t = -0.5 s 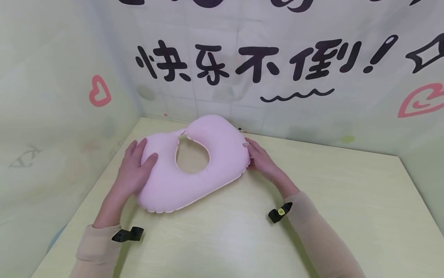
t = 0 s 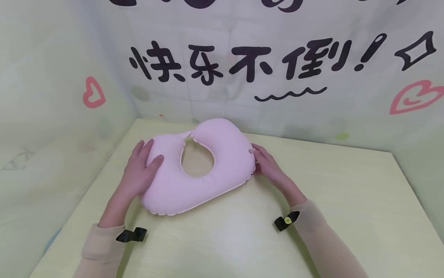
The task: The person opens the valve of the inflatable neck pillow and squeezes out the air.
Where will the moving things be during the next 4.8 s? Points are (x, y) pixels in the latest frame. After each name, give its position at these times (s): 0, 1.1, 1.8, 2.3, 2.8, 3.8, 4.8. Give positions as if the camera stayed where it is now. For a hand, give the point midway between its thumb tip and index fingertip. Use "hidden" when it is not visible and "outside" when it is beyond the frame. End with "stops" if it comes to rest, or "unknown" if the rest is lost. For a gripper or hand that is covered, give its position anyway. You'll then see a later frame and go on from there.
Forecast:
pink inflatable neck pillow: (202, 186) (225, 194) (238, 197) (247, 200) stops
left hand: (150, 147) (181, 147) (198, 147) (209, 148) (210, 149) (226, 163) (225, 166)
right hand: (245, 147) (274, 164) (291, 173) (302, 180) (318, 183) (305, 183) (310, 188)

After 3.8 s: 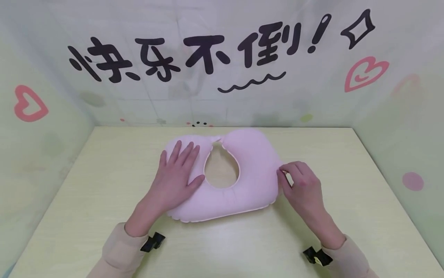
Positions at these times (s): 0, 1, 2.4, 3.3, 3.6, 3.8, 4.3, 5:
left hand: (195, 162) (194, 165) (193, 169) (196, 169) (198, 164) (199, 159) (195, 138) (192, 136)
right hand: (273, 170) (279, 175) (280, 177) (286, 173) (289, 155) (282, 143) (253, 126) (237, 133)

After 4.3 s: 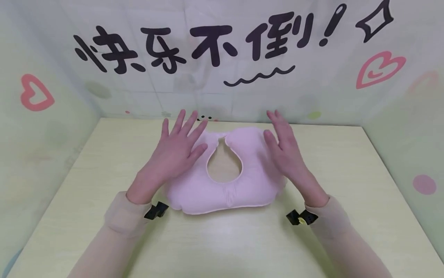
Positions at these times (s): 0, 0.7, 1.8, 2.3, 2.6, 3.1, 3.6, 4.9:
left hand: (199, 133) (197, 130) (200, 137) (200, 138) (198, 136) (209, 132) (210, 140) (203, 126)
right hand: (260, 122) (243, 129) (234, 138) (234, 140) (235, 138) (225, 132) (225, 140) (228, 141)

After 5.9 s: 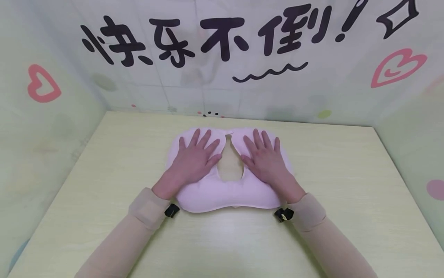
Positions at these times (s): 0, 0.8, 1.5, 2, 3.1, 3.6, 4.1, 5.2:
left hand: (213, 148) (214, 148) (212, 147) (216, 163) (215, 172) (216, 157) (215, 145) unknown
right hand: (237, 146) (237, 148) (240, 146) (239, 154) (237, 163) (234, 154) (235, 144) unknown

